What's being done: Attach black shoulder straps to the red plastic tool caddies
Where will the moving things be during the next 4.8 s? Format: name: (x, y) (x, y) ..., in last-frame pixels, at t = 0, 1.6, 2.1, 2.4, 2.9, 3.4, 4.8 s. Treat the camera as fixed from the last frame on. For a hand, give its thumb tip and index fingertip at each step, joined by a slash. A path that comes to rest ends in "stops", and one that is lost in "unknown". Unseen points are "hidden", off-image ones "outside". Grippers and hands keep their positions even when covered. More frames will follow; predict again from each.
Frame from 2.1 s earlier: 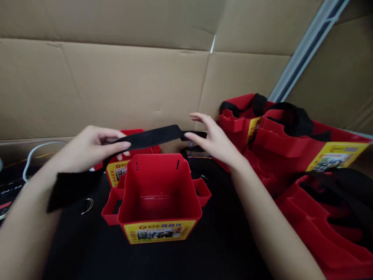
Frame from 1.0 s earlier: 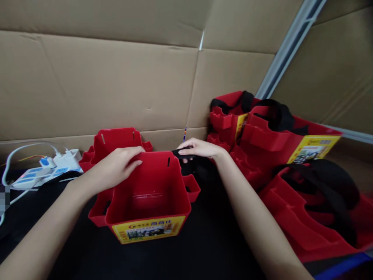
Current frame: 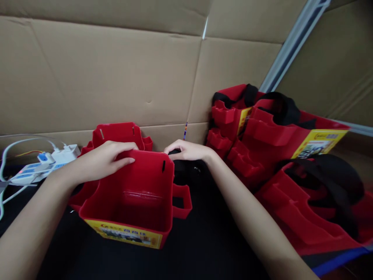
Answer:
red plastic tool caddy: (132, 200) (136, 204) (138, 207) (140, 198) (138, 202) (138, 199) (122, 211)
black shoulder strap: (184, 166) (98, 189) (143, 178) (112, 218) (154, 179) (134, 181) (162, 200)
left hand: (136, 158)/(138, 159) (60, 120)/(63, 142) (145, 183)/(141, 186) unknown
right hand: (166, 159)/(162, 162) (156, 169)/(152, 173) (155, 171)/(153, 175) (159, 168)/(153, 172) (157, 167)/(151, 172) (157, 172)/(154, 172) unknown

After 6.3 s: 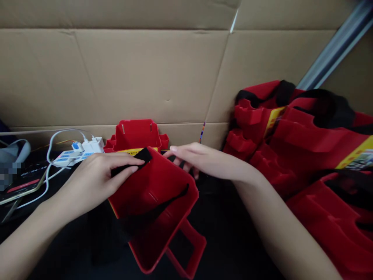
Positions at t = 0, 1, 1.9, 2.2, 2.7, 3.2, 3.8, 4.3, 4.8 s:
red plastic tool caddy: (153, 208) (153, 219) (145, 216) (143, 213) (144, 213) (148, 211) (145, 215) (146, 215) (148, 211)
black shoulder strap: (125, 222) (144, 210) (135, 211) (160, 192) (157, 186) (167, 188) (161, 184) stops
left hand: (133, 166)/(144, 158) (135, 160)/(143, 163) (155, 164)/(155, 165) (154, 165)/(153, 166) (142, 178)/(151, 162) (146, 170)/(147, 175) (136, 162)/(142, 161) (138, 159)/(141, 164) (136, 159)/(141, 163)
right hand: (167, 154)/(159, 162) (153, 157)/(148, 158) (164, 159)/(158, 159) (199, 148)/(196, 148) (163, 156)/(152, 146) (164, 166)/(147, 155) (148, 163)/(144, 162) (149, 161)/(146, 162) (160, 159)/(148, 148)

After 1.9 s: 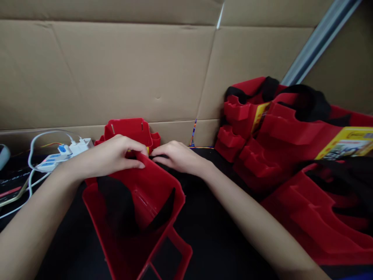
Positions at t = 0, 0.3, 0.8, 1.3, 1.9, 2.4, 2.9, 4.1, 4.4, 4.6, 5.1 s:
red plastic tool caddy: (135, 218) (133, 215) (132, 216) (137, 212) (136, 216) (137, 216) (138, 212) (145, 190) (143, 191) (148, 188) (153, 190)
black shoulder strap: (125, 214) (154, 192) (146, 186) (157, 188) (151, 184) (153, 183) (150, 182) (149, 172) (146, 167) (142, 172) (148, 172)
left hand: (145, 164)/(145, 164) (144, 165)/(144, 166) (131, 179)/(140, 163) (135, 170)/(137, 175) (125, 163)/(132, 162) (128, 160)/(131, 164) (125, 160)/(130, 163) (135, 168)/(135, 172) (137, 158)/(135, 159) (136, 164)/(125, 171) (130, 175)/(114, 174)
right hand: (155, 158)/(150, 158) (191, 145)/(189, 145) (152, 155)/(141, 146) (153, 165)/(136, 155) (138, 163)/(134, 162) (139, 161)/(137, 162) (149, 159)/(136, 147) (147, 144)/(140, 140) (149, 149)/(146, 152) (154, 140)/(146, 133) (158, 145)/(152, 144)

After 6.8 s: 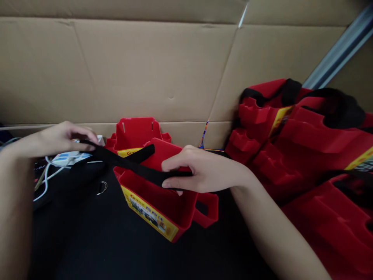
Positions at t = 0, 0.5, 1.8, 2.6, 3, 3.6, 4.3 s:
black shoulder strap: (131, 166) (133, 190) (150, 155) (189, 223) (186, 224) (185, 221) (176, 201)
left hand: (100, 146)/(98, 147) (113, 129)/(119, 136) (156, 156)/(157, 147) (141, 150)/(139, 156) (141, 156)/(141, 162) (149, 155)/(147, 162) (146, 163)/(145, 167)
right hand: (165, 182)/(178, 189) (162, 154)/(153, 151) (134, 189)/(128, 202) (166, 140)/(159, 132) (168, 142)/(155, 141) (165, 143)/(154, 144) (159, 150)/(156, 151)

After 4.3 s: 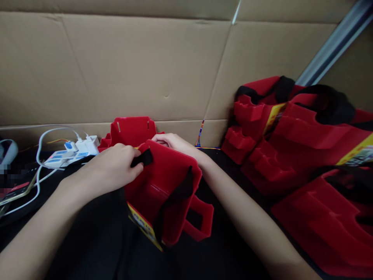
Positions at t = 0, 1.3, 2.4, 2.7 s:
red plastic tool caddy: (163, 194) (158, 197) (157, 197) (155, 196)
black shoulder strap: (172, 201) (164, 193) (169, 164) (169, 165)
left hand: (141, 163)/(140, 167) (136, 163)/(129, 172) (144, 155)/(128, 175) (148, 158)/(144, 158)
right hand: (154, 149)/(151, 150) (176, 144)/(166, 137) (175, 143)/(171, 142) (179, 134)/(170, 134)

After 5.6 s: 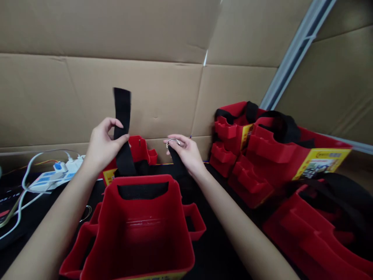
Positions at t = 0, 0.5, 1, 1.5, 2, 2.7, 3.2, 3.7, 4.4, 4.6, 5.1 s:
black shoulder strap: (143, 190) (143, 192) (143, 191) (150, 196) stops
left hand: (130, 135)/(125, 126) (136, 143)/(133, 126) (141, 150)/(138, 149) (148, 158)/(140, 159) (145, 158)/(144, 162) (147, 158)/(148, 159) (146, 157)/(152, 155) (146, 158)/(148, 156) (150, 160)/(138, 157) (149, 160)/(136, 157) (150, 157)/(138, 156)
right hand: (170, 140)/(169, 137) (162, 153)/(158, 153) (160, 150)/(162, 151) (157, 148)/(160, 153) (152, 152)/(154, 151) (152, 156)/(150, 150) (149, 152)/(152, 157) (160, 148)/(160, 150) (181, 136)/(178, 136) (187, 134)/(187, 135) (162, 143)/(161, 147)

